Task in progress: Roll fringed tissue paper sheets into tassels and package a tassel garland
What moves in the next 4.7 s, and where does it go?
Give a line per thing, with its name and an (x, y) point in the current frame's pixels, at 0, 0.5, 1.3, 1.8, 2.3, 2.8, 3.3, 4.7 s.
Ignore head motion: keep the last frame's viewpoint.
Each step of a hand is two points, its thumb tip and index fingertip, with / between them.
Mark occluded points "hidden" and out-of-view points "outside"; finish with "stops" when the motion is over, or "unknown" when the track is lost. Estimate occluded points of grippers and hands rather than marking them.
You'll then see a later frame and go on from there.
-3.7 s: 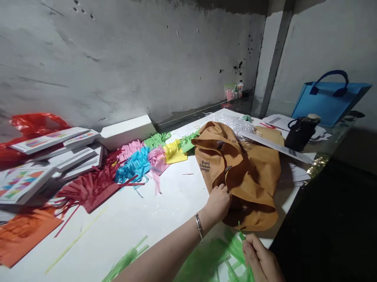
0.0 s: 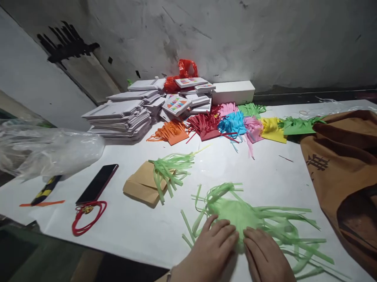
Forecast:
green fringed tissue sheet: (240, 222) (239, 224) (237, 222) (241, 222) (250, 228) (240, 232) (241, 229) (235, 233)
left hand: (231, 250)/(243, 238) (223, 219)/(226, 226) (203, 208)/(216, 207) (231, 230)/(241, 228) (234, 223)/(240, 228) (227, 228)/(233, 233) (226, 216)/(226, 223) (223, 223)/(229, 229)
right hand: (250, 249)/(243, 240) (256, 226)/(251, 233) (249, 235)/(237, 225) (255, 230)/(244, 223) unknown

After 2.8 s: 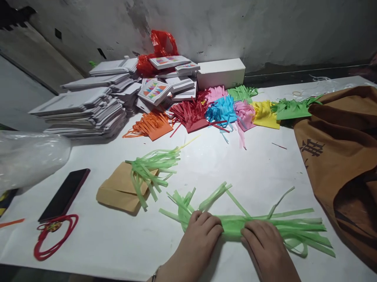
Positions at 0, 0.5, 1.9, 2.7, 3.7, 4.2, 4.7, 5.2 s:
green fringed tissue sheet: (233, 226) (232, 222) (225, 228) (232, 230) (266, 270) (326, 261) (376, 275) outside
brown fabric bag: (342, 163) (342, 163) (342, 163) (342, 163) (342, 163) (342, 163) (342, 163) outside
left hand: (218, 230)/(224, 234) (217, 215)/(217, 223) (214, 225)/(220, 231) (216, 224)/(220, 230) (269, 272)/(259, 262) (358, 277)/(344, 267) outside (374, 192)/outside
right hand: (250, 236)/(241, 233) (247, 220)/(241, 218) (238, 233)/(229, 233) (252, 229)/(247, 230) (276, 259)/(267, 259) unknown

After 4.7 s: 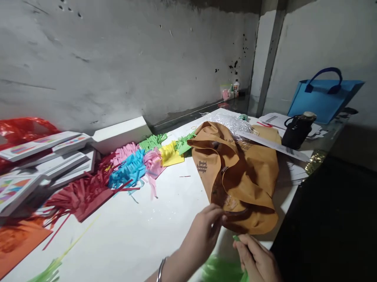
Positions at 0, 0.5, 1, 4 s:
green fringed tissue sheet: (225, 266) (245, 232) (243, 237) outside
brown fabric bag: (236, 176) (238, 166) hidden (207, 160)
left hand: (224, 215)/(231, 221) (230, 187)/(237, 187) unknown
right hand: (238, 240)/(233, 248) (255, 193)/(254, 199) (254, 197)/(252, 204) (158, 226)/(158, 217)

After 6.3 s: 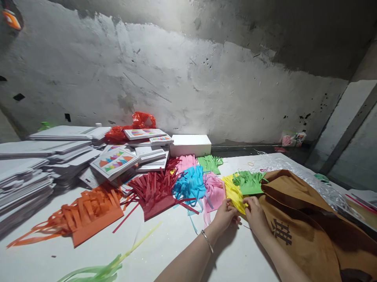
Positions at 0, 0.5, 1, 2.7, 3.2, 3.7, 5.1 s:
yellow fringed tissue sheet: (236, 197) (235, 195) (237, 198) hidden (287, 258) outside hidden
stack of yellow fringed tissue: (233, 190) (232, 189) (233, 192) (241, 191) (204, 154) (238, 191) (238, 191)
left hand: (238, 204)/(238, 203) (238, 205)/(237, 202) (238, 206)/(238, 207) (229, 177)/(227, 181) (205, 136)/(204, 136) (267, 228)/(259, 206) unknown

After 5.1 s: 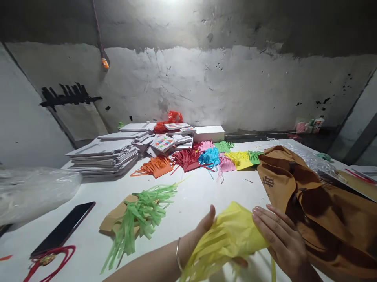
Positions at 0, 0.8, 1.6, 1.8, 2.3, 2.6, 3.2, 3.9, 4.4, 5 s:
yellow fringed tissue sheet: (230, 235) (218, 238) (220, 246) (220, 243) (225, 246) (226, 243) (218, 239) (219, 241) (217, 240) (220, 244)
left hand: (216, 205)/(244, 243) (180, 232)/(183, 222) (216, 268)/(220, 262) (213, 260)/(218, 265) (212, 235)/(210, 244) (212, 234)/(210, 244) (202, 229)/(208, 228) (207, 238)/(209, 244) (206, 232)/(205, 239) (208, 243)/(210, 248)
right hand: (269, 232)/(251, 219) (240, 254)/(227, 240) (237, 263)/(232, 270) (237, 257)/(233, 262) (235, 235)/(241, 247) (245, 224)/(249, 228) (232, 242)/(223, 239) (234, 236)/(232, 242) (228, 235)/(221, 233) (231, 237)/(226, 243)

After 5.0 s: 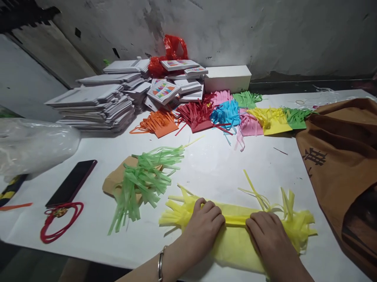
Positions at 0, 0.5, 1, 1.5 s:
left hand: (220, 220)/(222, 227) (219, 214)/(222, 218) stops
right hand: (253, 225)/(244, 226) (249, 216)/(244, 216) (234, 221)/(232, 229) (253, 220)/(250, 222)

